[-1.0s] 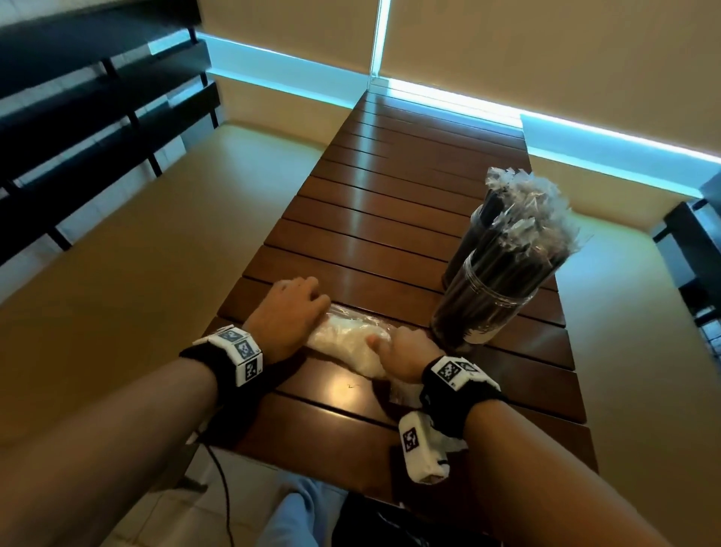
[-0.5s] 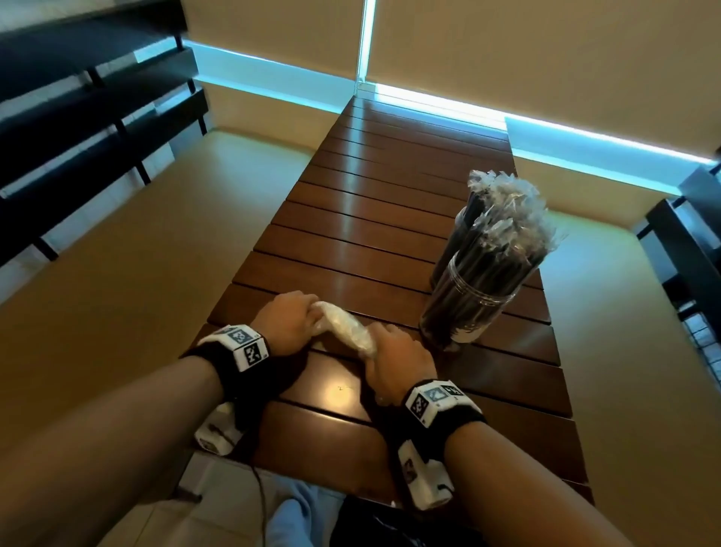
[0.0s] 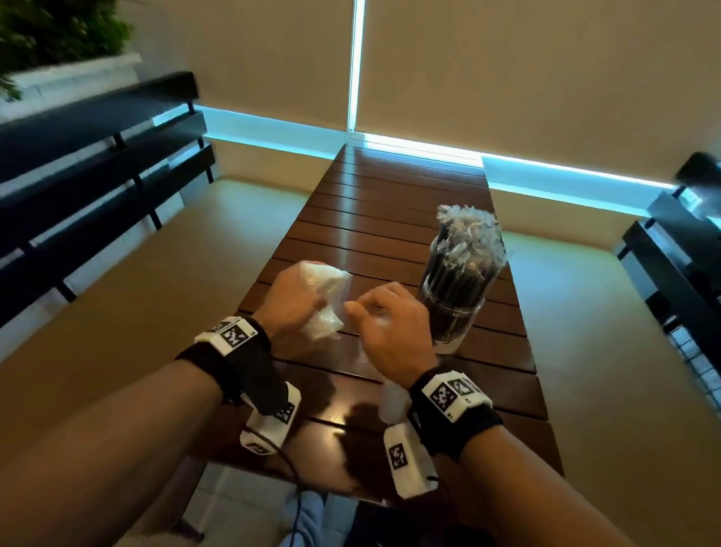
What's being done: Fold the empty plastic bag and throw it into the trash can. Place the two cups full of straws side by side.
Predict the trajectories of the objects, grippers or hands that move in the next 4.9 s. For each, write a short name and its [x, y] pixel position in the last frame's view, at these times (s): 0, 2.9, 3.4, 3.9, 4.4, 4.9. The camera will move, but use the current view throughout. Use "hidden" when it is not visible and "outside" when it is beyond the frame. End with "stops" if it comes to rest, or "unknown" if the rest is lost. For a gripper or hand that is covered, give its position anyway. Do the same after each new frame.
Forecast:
clear cup of wrapped black straws: [460, 288] [460, 288] [460, 288] [435, 288] [395, 252] [383, 219]
clear cup of wrapped black straws: [440, 250] [440, 250] [440, 250] [440, 250] [452, 255] [441, 229]

